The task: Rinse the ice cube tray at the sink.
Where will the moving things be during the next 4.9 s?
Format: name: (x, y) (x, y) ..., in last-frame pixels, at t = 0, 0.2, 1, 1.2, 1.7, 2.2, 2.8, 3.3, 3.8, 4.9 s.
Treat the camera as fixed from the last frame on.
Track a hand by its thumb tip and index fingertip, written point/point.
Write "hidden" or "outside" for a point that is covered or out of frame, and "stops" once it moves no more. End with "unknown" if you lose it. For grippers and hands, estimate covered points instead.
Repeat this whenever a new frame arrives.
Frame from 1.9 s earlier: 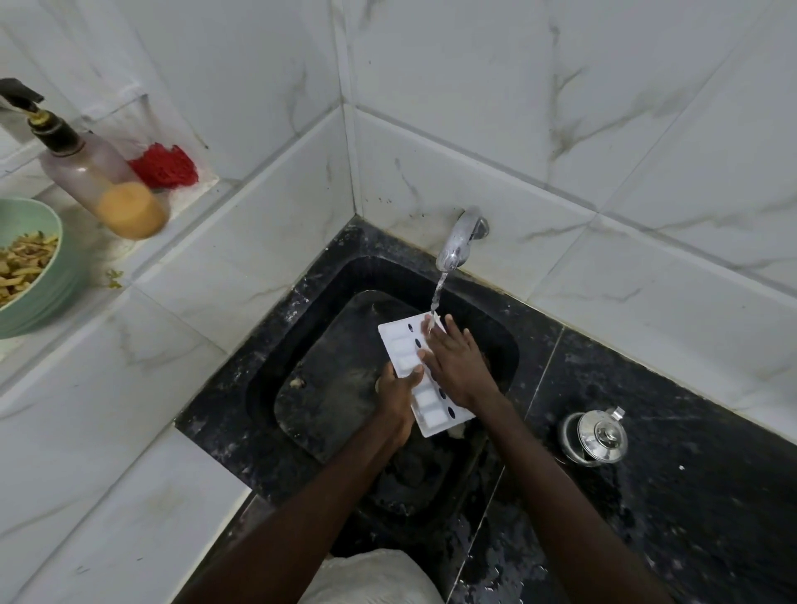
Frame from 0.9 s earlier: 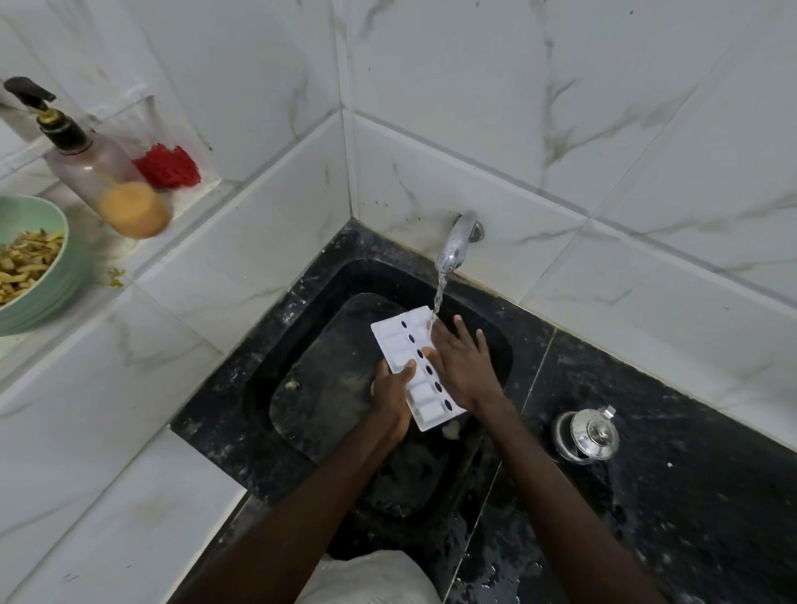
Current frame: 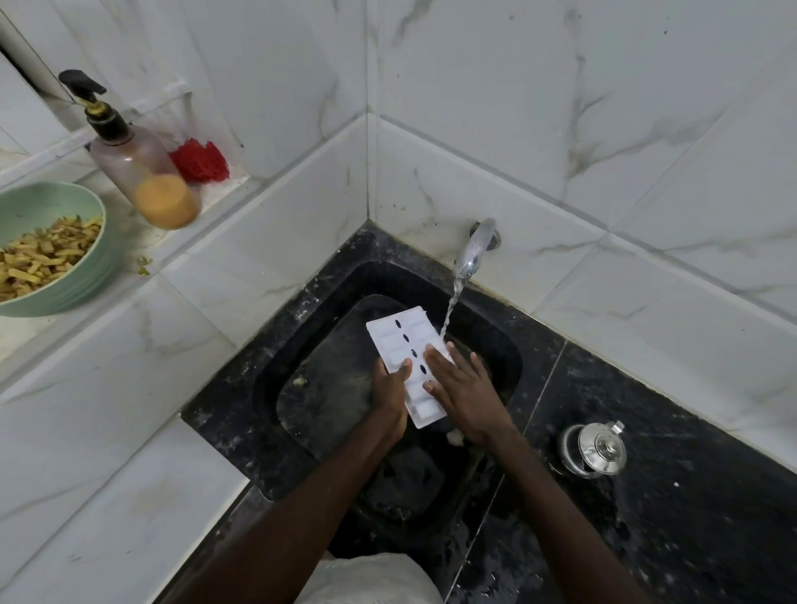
white ice cube tray: (412, 365) (415, 364) (401, 352) (395, 347) (382, 348) (420, 370) (415, 382) (429, 384) (416, 378) (407, 363)
left hand: (413, 367)/(405, 354) (415, 365)/(406, 352) (401, 354)/(394, 344) (394, 349)/(386, 342) (379, 348)/(367, 342) (390, 347)/(367, 344) (403, 350)/(406, 348) (412, 352)/(407, 353) (401, 349)/(396, 352) (388, 345)/(383, 347)
right hand: (431, 382)/(430, 350) (438, 373)/(444, 341) (424, 372)/(435, 335) (420, 390)/(426, 351) (450, 376)/(469, 357) (436, 362)/(442, 342) (414, 365)/(423, 333) (438, 349)/(447, 320) (418, 365)/(427, 332) (412, 393)/(428, 353)

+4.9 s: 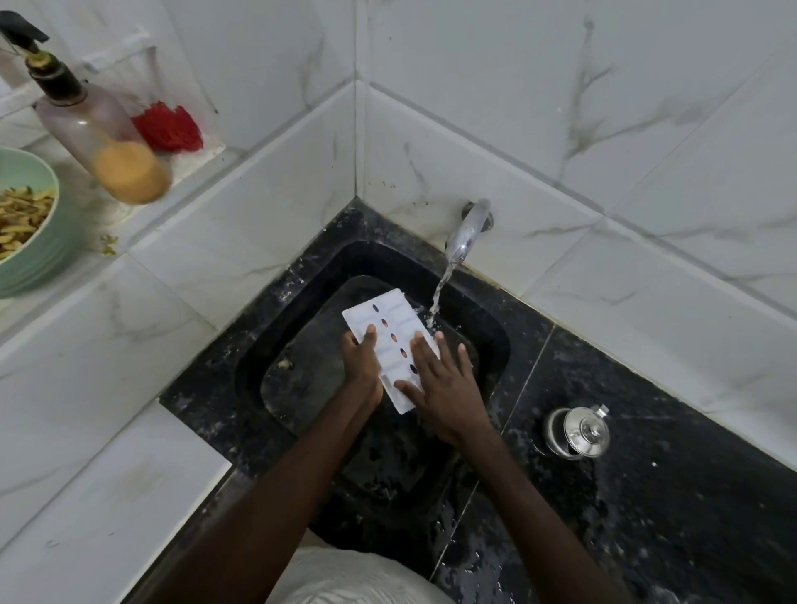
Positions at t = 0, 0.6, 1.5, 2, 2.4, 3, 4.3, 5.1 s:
white ice cube tray: (395, 347) (384, 335) (389, 339) (391, 343) (408, 351) (376, 346) (369, 361) (354, 370)
left hand: (376, 329)/(370, 331) (361, 319)/(357, 323) (361, 324)/(361, 325) (364, 326)/(364, 328) (382, 329)/(383, 331) (349, 329)/(351, 331) (376, 329)/(374, 342) (350, 337)/(355, 357)
right hand: (401, 379)/(417, 337) (407, 371)/(428, 332) (445, 363)/(445, 339) (439, 353)/(432, 332) (425, 328)/(423, 305) (423, 361)/(418, 346) (451, 321)/(439, 324) (456, 248)/(446, 250)

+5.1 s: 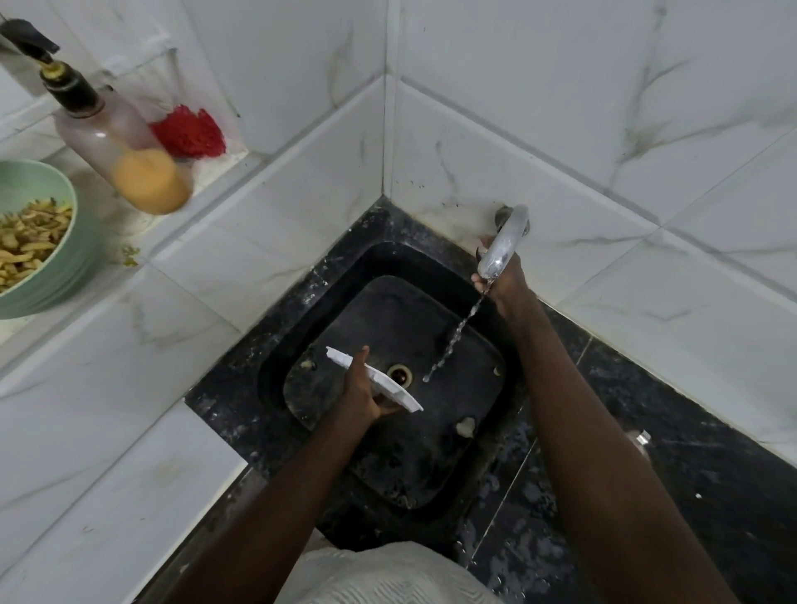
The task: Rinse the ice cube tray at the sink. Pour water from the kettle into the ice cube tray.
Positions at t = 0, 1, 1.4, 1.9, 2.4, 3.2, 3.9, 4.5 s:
white ice cube tray: (376, 379) (418, 421) (449, 453) (451, 488) (511, 529) (565, 537) stops
small steel kettle: (639, 443) (639, 443) (639, 443) (639, 443) (639, 443) (639, 443) (611, 459) (637, 478)
left hand: (373, 346)/(377, 365) (416, 395)/(425, 406) (406, 429)/(433, 439) (392, 472)/(413, 466) (431, 503)/(458, 518) (506, 537)/(503, 519) outside/(492, 528) outside/(492, 533)
right hand: (488, 256)/(476, 256) (458, 436)/(454, 440) (485, 464)/(493, 453) (493, 525)/(489, 511) (577, 553)/(590, 542) (629, 587)/(631, 567) (650, 461)/(649, 463) (687, 499)/(684, 491)

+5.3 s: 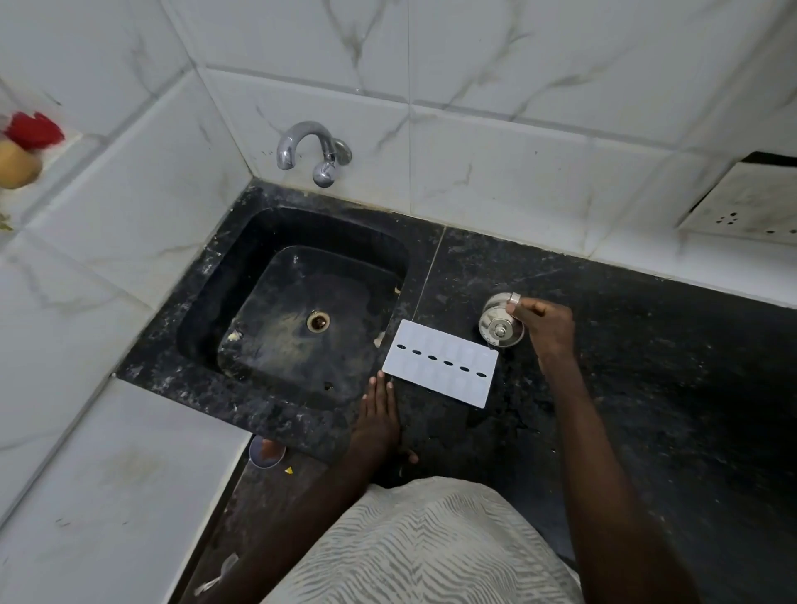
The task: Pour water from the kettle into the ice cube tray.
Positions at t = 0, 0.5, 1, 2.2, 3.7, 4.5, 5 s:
small steel kettle: (502, 320) (501, 320) (500, 319) (490, 313) (469, 309) (467, 306) (447, 303)
left hand: (423, 451)/(385, 381) (421, 456)/(385, 381) (423, 455)/(384, 381) (423, 454)/(384, 381) (422, 448)/(384, 381) (423, 445)/(384, 381) (418, 430)/(385, 380)
right hand: (509, 310)/(516, 304) (505, 315)/(512, 306) (505, 317)/(511, 308) (497, 306)/(503, 299) (475, 304)/(481, 295) (471, 304)/(477, 293) (453, 294)/(457, 286)

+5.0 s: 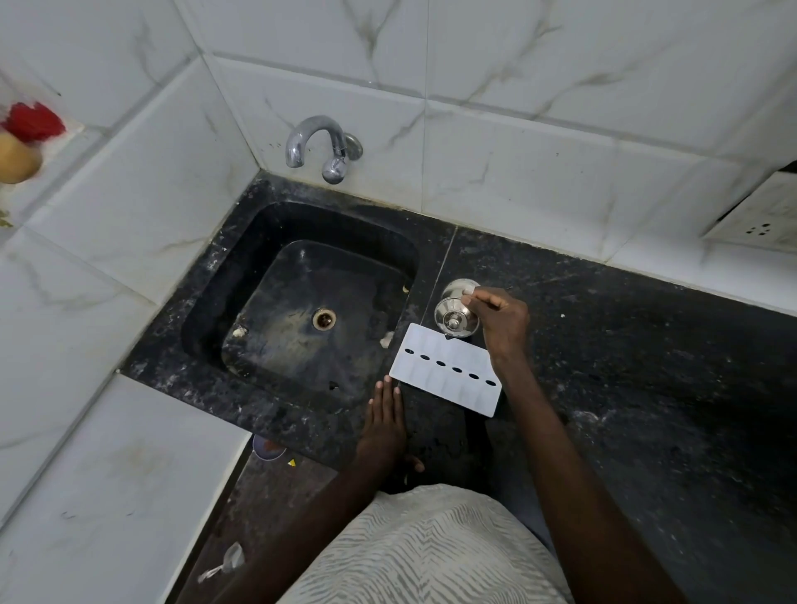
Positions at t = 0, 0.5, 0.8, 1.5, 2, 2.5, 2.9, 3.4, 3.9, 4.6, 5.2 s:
small steel kettle: (458, 309) (458, 303) (458, 303) (444, 293) (445, 295) (446, 294) (433, 288) (425, 285) (426, 282) (510, 342) (507, 357)
left hand: (424, 438)/(392, 386) (429, 456)/(391, 386) (431, 456)/(391, 386) (427, 454)/(391, 386) (425, 443)/(391, 385) (425, 444)/(391, 387) (424, 442)/(391, 387) (430, 451)/(391, 387) (427, 446)/(390, 386) (428, 466)/(391, 388) (405, 442)/(390, 389)
right hand: (465, 302)/(470, 293) (459, 303)/(464, 290) (462, 303)/(466, 290) (451, 286)/(457, 279) (449, 294)/(456, 284) (452, 288)/(457, 280) (438, 280)/(443, 273) (429, 285)/(434, 273) (433, 279)/(439, 270) (522, 333)/(527, 330) (510, 360)/(514, 348)

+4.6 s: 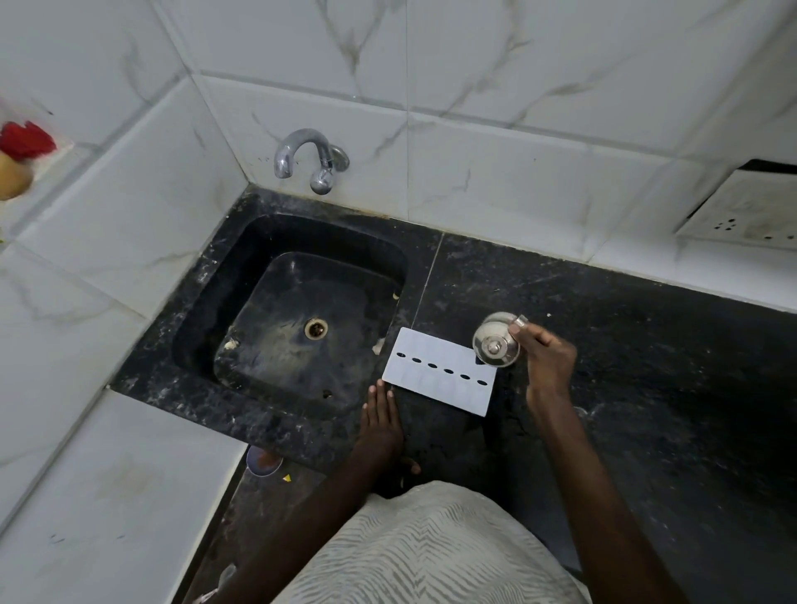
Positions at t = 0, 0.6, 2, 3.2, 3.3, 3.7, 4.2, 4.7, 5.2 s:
small steel kettle: (498, 340) (496, 354) (500, 358) (485, 344) (485, 343) (485, 340) (459, 345) (459, 333) (462, 331)
left hand: (424, 467)/(385, 391) (400, 444)/(383, 392) (405, 451)/(383, 391) (404, 457)/(383, 391) (406, 458)/(383, 391) (407, 462)/(383, 391) (406, 457)/(382, 391) (411, 461)/(383, 391) (411, 464)/(383, 391)
right hand: (510, 331)/(514, 328) (499, 357)/(502, 345) (507, 354)/(513, 344) (487, 350)/(493, 334) (487, 350)/(495, 333) (490, 346)/(495, 333) (465, 343)/(468, 331) (460, 340)/(465, 324) (465, 334)/(468, 322)

